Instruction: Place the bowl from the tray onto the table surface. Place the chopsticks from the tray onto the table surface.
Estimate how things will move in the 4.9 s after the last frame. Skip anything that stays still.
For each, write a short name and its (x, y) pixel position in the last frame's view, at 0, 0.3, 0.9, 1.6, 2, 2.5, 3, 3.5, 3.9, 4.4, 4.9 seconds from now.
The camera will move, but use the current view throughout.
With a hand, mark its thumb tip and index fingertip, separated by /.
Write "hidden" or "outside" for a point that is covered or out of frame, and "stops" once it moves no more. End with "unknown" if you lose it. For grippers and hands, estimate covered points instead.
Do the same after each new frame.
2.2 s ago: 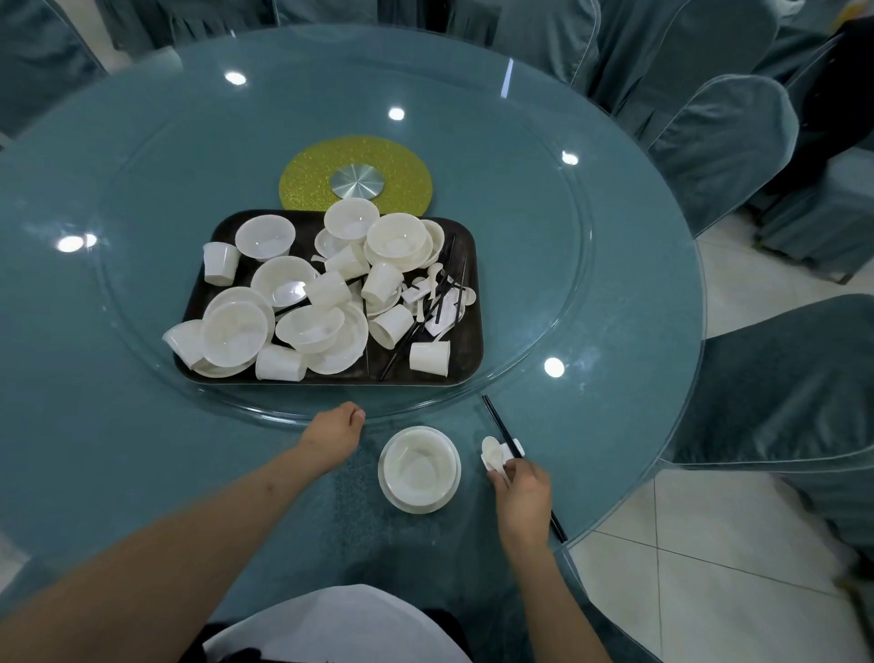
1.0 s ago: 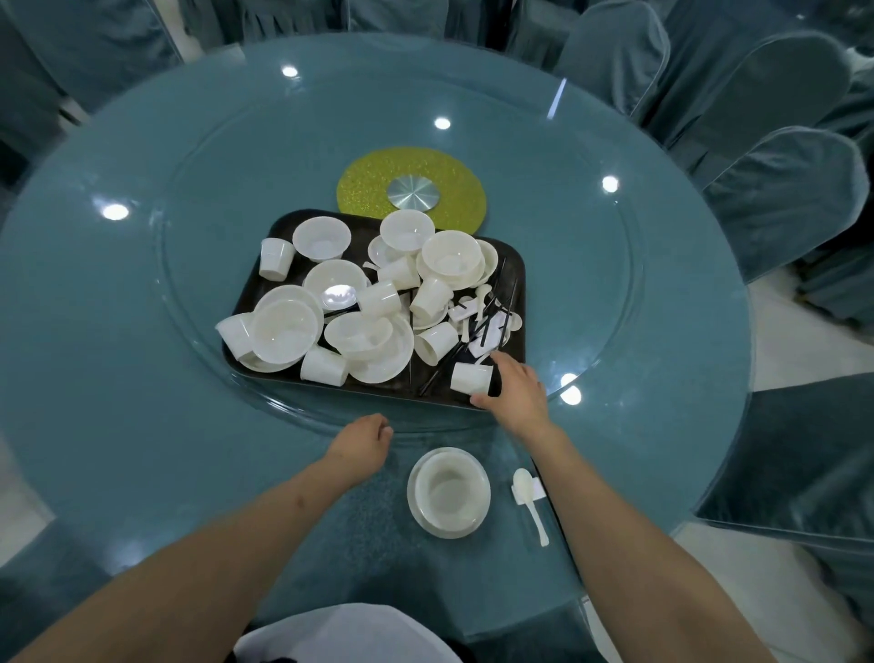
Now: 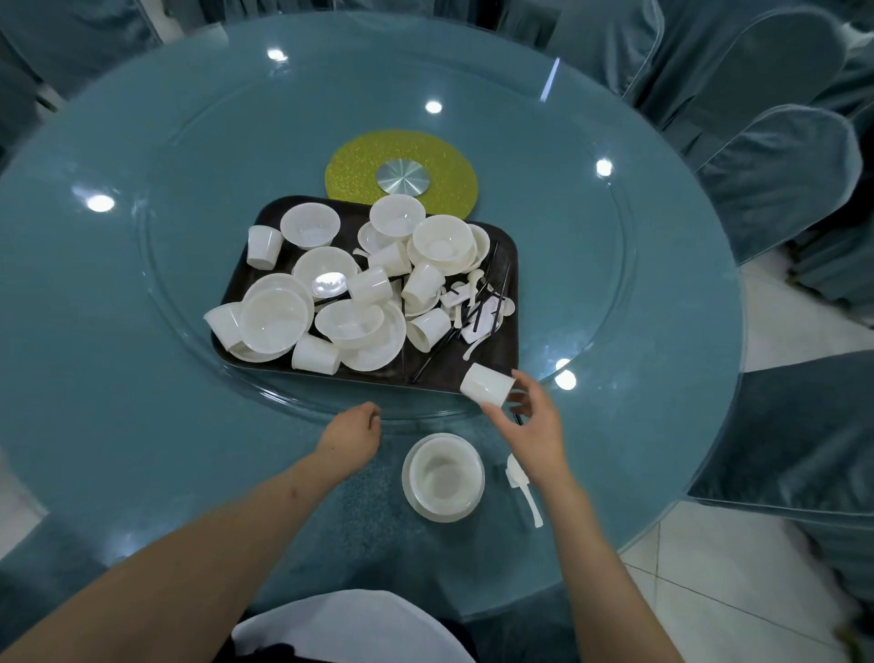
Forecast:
white ceramic cup: (486, 385) (501, 417) (503, 428) (498, 430) stops
left hand: (374, 413)/(376, 411) (374, 416)/(376, 413) (374, 418)/(377, 411) (375, 418)/(377, 412) (378, 419)/(378, 411) (369, 403)/(368, 392) (289, 351)/(292, 338) (29, 395)/(77, 336) outside unknown
right hand: (485, 405)/(511, 372) (500, 429)/(526, 401) (483, 439)/(515, 403) (477, 444)/(509, 408) (490, 427)/(513, 400) (475, 402)/(484, 379) (434, 386)/(448, 347) (356, 485)/(412, 384) unknown

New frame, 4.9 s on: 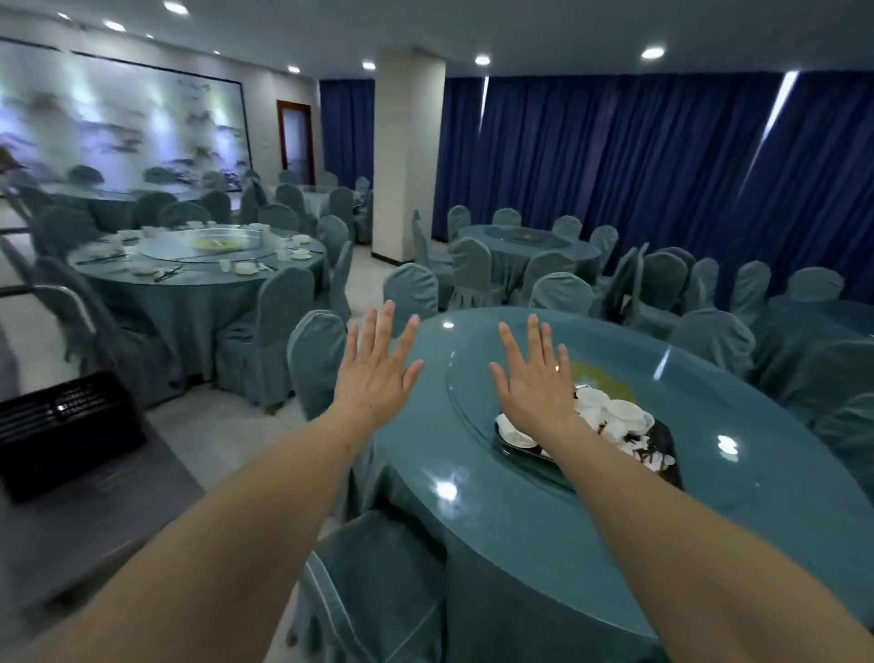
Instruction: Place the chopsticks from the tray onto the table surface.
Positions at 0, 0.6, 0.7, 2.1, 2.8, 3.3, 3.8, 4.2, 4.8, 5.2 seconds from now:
left hand: (417, 358)/(408, 315) (149, 362)/(129, 322) (115, 366)/(93, 325) (154, 287)/(148, 267) (227, 266)/(230, 253) (303, 273)/(310, 261) (376, 288)/(386, 276) (415, 307)/(427, 298) (444, 331)/(457, 324) (453, 346)/(467, 341)
right hand: (498, 361)/(510, 322) (237, 354)/(246, 318) (203, 353)/(213, 317) (210, 288)/(220, 270) (269, 279)/(282, 268) (335, 288)/(349, 278) (405, 304)/(422, 296) (437, 329)/(455, 323) (457, 349)/(475, 349) (466, 371)/(484, 373)

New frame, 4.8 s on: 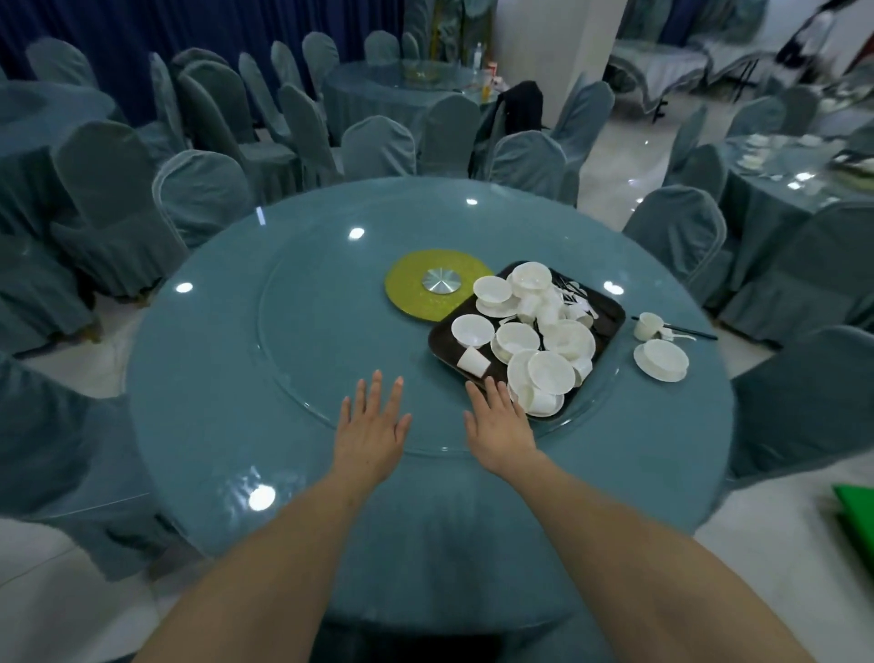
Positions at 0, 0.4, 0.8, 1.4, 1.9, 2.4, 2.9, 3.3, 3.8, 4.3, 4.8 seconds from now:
left hand: (405, 413)/(394, 378) (420, 411)/(411, 381) (429, 425)/(422, 407) (440, 438)/(438, 428) (423, 435)/(422, 426) (413, 448)/(428, 426) (390, 450)/(396, 426) (378, 453)/(381, 425) (353, 444)/(357, 419) (343, 443)/(349, 417) (338, 439)/(348, 417)
right hand: (470, 410)/(475, 380) (487, 416)/(490, 391) (493, 435)/(496, 418) (494, 456)/(501, 434) (466, 460)/(474, 438) (478, 458)/(470, 451) (508, 452)/(500, 449) (515, 450)/(516, 425) (499, 457)/(498, 431) (487, 463)/(489, 440) (488, 466)/(487, 440)

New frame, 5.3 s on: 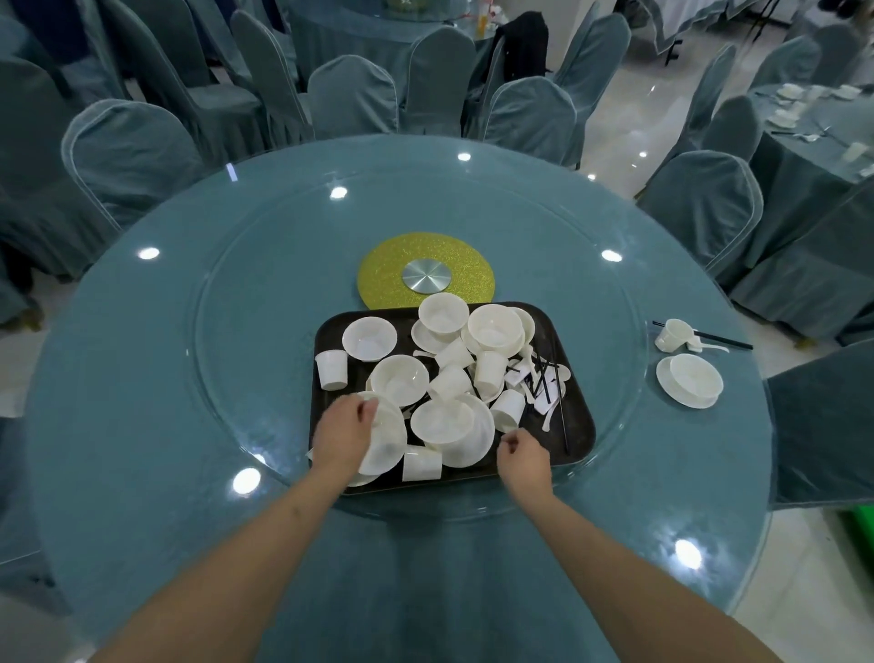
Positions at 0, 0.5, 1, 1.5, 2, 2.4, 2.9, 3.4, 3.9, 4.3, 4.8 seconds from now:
white bowl with saucer: (448, 424) (459, 393) (460, 395) (485, 430) (522, 484) (542, 521) (557, 577) (552, 597) (529, 573) stops
left hand: (370, 398)/(362, 421) (413, 417)/(412, 423) (414, 425)/(415, 423) (448, 453)/(437, 459) (461, 471)/(463, 482) (474, 473)/(469, 499) (490, 545)/(485, 554) (509, 585)/(505, 602) (478, 578)/(502, 577) (473, 584)/(502, 575) (465, 571)/(482, 575)
right hand: (509, 447)/(502, 446) (497, 433)/(497, 439) (495, 430)/(498, 435) (513, 436)/(511, 440) (532, 483)/(523, 483) (550, 503)/(544, 498) (566, 558)/(563, 554) (572, 592)/(568, 590) (558, 577)/(560, 577) (559, 579)/(559, 576) (571, 577)/(569, 579)

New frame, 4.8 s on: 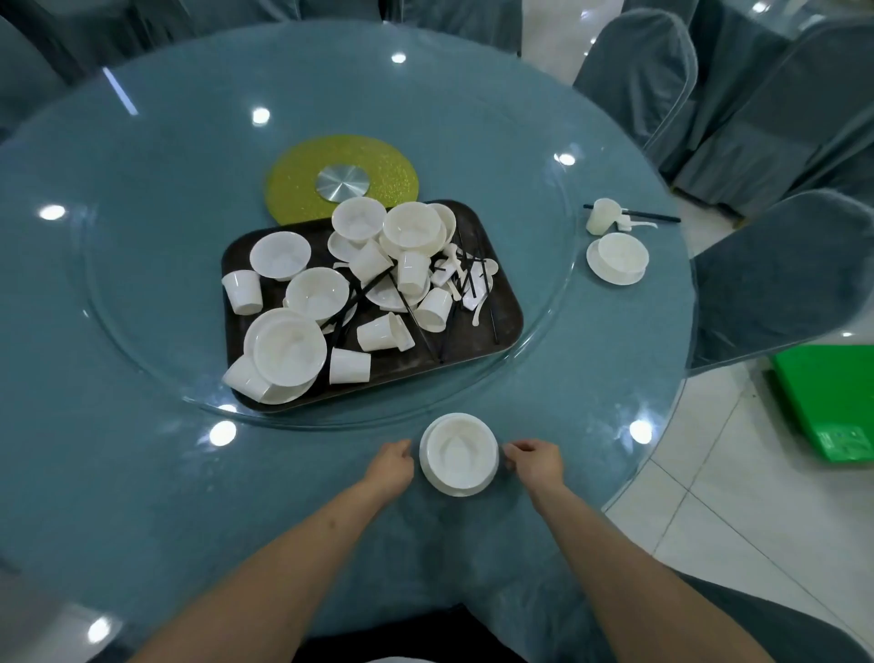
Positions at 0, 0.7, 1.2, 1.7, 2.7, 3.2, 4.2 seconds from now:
white chopstick rest: hidden (473, 290) (473, 290) (475, 287) (488, 299) (512, 332) (529, 402)
left hand: (402, 462)/(420, 463) (381, 414)/(390, 394) (376, 425)/(393, 402) (373, 425)/(387, 397) (379, 427)/(387, 398) (385, 428)/(392, 405) (386, 428)/(392, 407)
right hand: (505, 451)/(503, 454) (482, 358)/(476, 361) (482, 317)/(483, 313) (467, 306)/(483, 282) (488, 305)/(502, 296) (513, 337)/(529, 333) (530, 403)/(534, 392)

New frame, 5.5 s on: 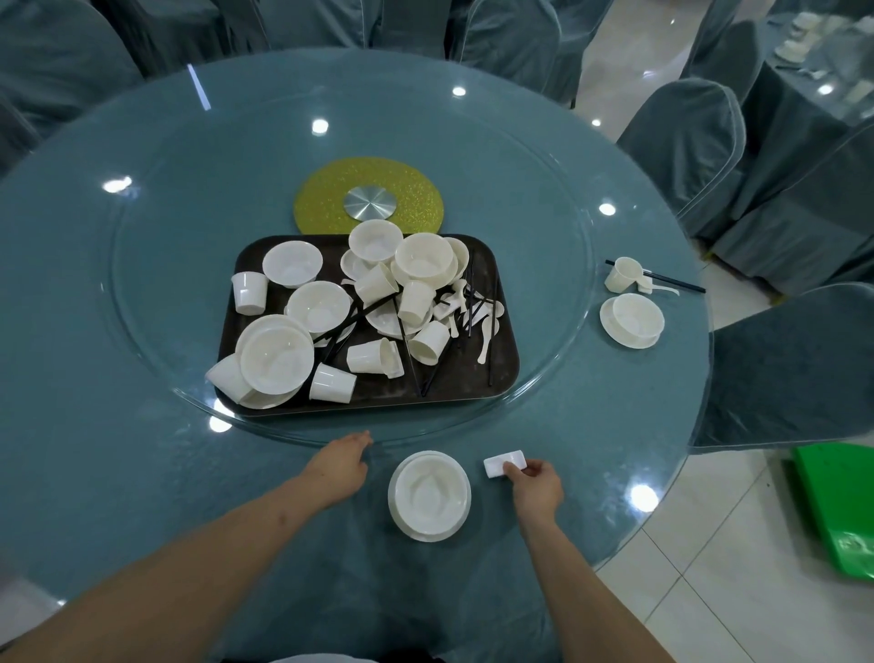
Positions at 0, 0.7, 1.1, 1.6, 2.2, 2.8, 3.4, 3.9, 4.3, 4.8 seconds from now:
black chopstick: (407, 354) (407, 354) (407, 354) (405, 348) (401, 350) (406, 383) (398, 365) (401, 349) (404, 349) (428, 362)
black chopstick: (434, 373) (434, 373) (434, 373) (441, 360) (443, 359) (443, 380) (421, 372) (403, 351) (402, 354) (427, 368)
left hand: (357, 457)/(369, 429) (367, 442)/(371, 430) (403, 398)/(393, 407) (422, 377)/(409, 390) (414, 390)/(408, 391) (406, 441)/(399, 433) (385, 447)/(386, 438) (377, 440)/(384, 431) (385, 439)/(394, 428) (403, 453)/(407, 451)
right hand: (508, 466)/(521, 466) (513, 436)/(525, 439) (455, 376)/(459, 377) (430, 368)/(444, 364) (431, 369)/(444, 364) (433, 416)/(442, 408) (410, 410)/(413, 404) (384, 410)/(391, 404) (387, 407)/(395, 399) (411, 396)/(412, 392)

